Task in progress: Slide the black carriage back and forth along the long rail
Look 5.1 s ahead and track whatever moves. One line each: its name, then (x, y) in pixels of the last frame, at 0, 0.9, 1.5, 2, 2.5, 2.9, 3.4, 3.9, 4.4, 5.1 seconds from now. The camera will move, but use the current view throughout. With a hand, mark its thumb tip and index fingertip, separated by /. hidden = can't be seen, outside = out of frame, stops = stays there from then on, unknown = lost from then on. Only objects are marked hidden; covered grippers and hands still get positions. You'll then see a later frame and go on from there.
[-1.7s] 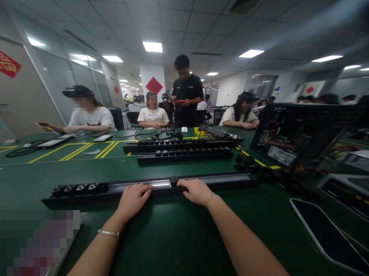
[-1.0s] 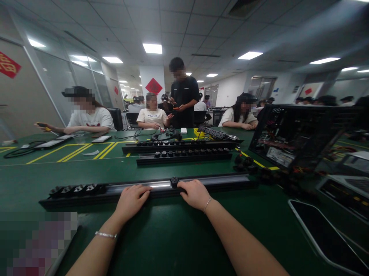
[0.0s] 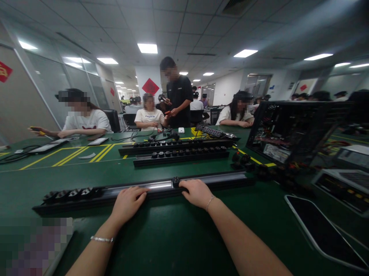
black wheeled carriage: (176, 182) (180, 181) (183, 181) (185, 180) (187, 179) (187, 179) (186, 179) (188, 179) (190, 178) (193, 178)
right hand: (184, 193)/(179, 188) (187, 191)/(184, 188) (188, 191)/(186, 187) (188, 188)/(190, 188) (183, 180)/(188, 174) (183, 180)/(188, 177) (184, 181)/(185, 179) (187, 182)/(187, 180) (189, 181)/(191, 174) (192, 180)/(195, 177)

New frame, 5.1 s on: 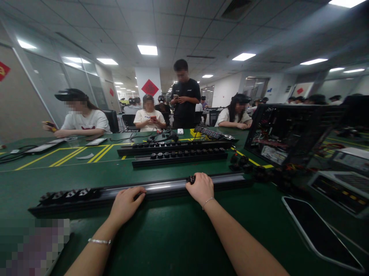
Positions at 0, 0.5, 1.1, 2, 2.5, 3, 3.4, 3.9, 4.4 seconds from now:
black wheeled carriage: (191, 179) (193, 179) (195, 179) (197, 179) (199, 178) (202, 177) (203, 177) (205, 177) (209, 176)
right hand: (190, 182)/(193, 178) (193, 182)/(194, 178) (194, 181)/(195, 178) (196, 182)/(199, 175) (198, 181)/(200, 174) (201, 181)/(201, 174) (202, 181)/(203, 173) (204, 181)/(205, 173) (207, 180)/(208, 171)

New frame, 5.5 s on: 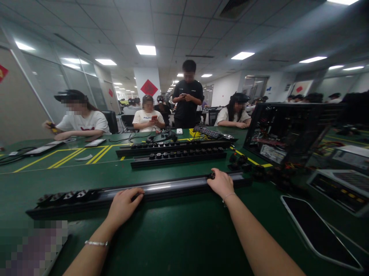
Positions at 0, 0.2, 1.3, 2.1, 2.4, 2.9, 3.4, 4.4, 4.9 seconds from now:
black wheeled carriage: (212, 176) (212, 175) (218, 174) (223, 174) (224, 174) (225, 173) (227, 174) (229, 173) (231, 173)
right hand: (211, 179)/(212, 170) (211, 179)/(213, 170) (216, 178)/(218, 169) (220, 178)/(222, 169) (222, 178)/(222, 168) (223, 177)/(225, 169) (225, 177)/(226, 169) (228, 177)/(227, 169) (229, 177)/(229, 169)

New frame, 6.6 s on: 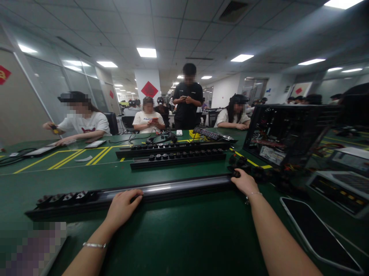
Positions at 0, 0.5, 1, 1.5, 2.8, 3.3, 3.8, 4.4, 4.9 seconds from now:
black wheeled carriage: (236, 174) (237, 174) (240, 173) (242, 173) (248, 173) (251, 174) (257, 175) (261, 173) hidden
left hand: (141, 196)/(143, 195) (141, 197)/(143, 195) (141, 197)/(143, 195) (141, 197)/(143, 195) (140, 197)/(142, 195) (141, 197)/(143, 195) (140, 197)/(142, 196) (133, 189)/(133, 189) (109, 192)/(96, 188)
right hand: (233, 178)/(235, 170) (234, 178)/(236, 169) (236, 177)/(239, 169) (238, 177)/(239, 170) (245, 177)/(246, 170) (247, 176)/(249, 170) (253, 177)/(255, 171) (254, 174)/(265, 171) (249, 174)/(253, 168)

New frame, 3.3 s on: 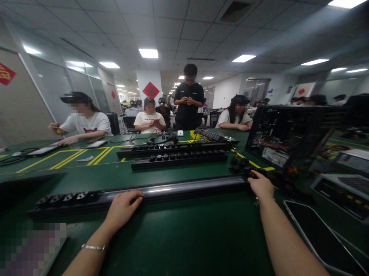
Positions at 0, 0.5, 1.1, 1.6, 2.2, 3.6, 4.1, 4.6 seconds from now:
black wheeled carriage: (253, 176) (259, 177) (263, 175) hidden hidden hidden hidden hidden
black wheeled carriage: (92, 196) (92, 196) (92, 196) (93, 196) (98, 196) (102, 193) (104, 193) (106, 193)
left hand: (141, 198)/(143, 196) (141, 198)/(143, 197) (133, 190)/(134, 190) (109, 193)/(96, 188) (106, 193)/(99, 191) (108, 192)/(102, 188) (112, 191)/(105, 188) (114, 191)/(106, 188)
right hand: (249, 178)/(251, 172) (255, 179)/(258, 173) (257, 176)/(268, 173) (251, 176)/(255, 169) (203, 184)/(199, 178) stops

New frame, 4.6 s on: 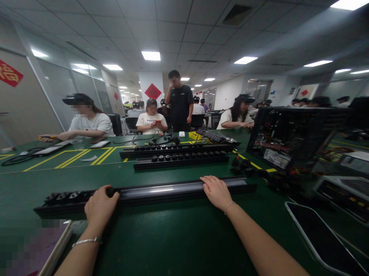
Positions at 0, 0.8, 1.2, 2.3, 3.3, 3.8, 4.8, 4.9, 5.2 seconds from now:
black wheeled carriage: (110, 192) (112, 191) (113, 191) (118, 191) (123, 191) (125, 191) (133, 190) stops
left hand: (117, 190)/(109, 187) (120, 189)/(114, 187) (120, 189)/(114, 187) (125, 189)/(119, 186) (129, 190)/(125, 186) (132, 190)/(128, 187) (137, 191)/(135, 185) stops

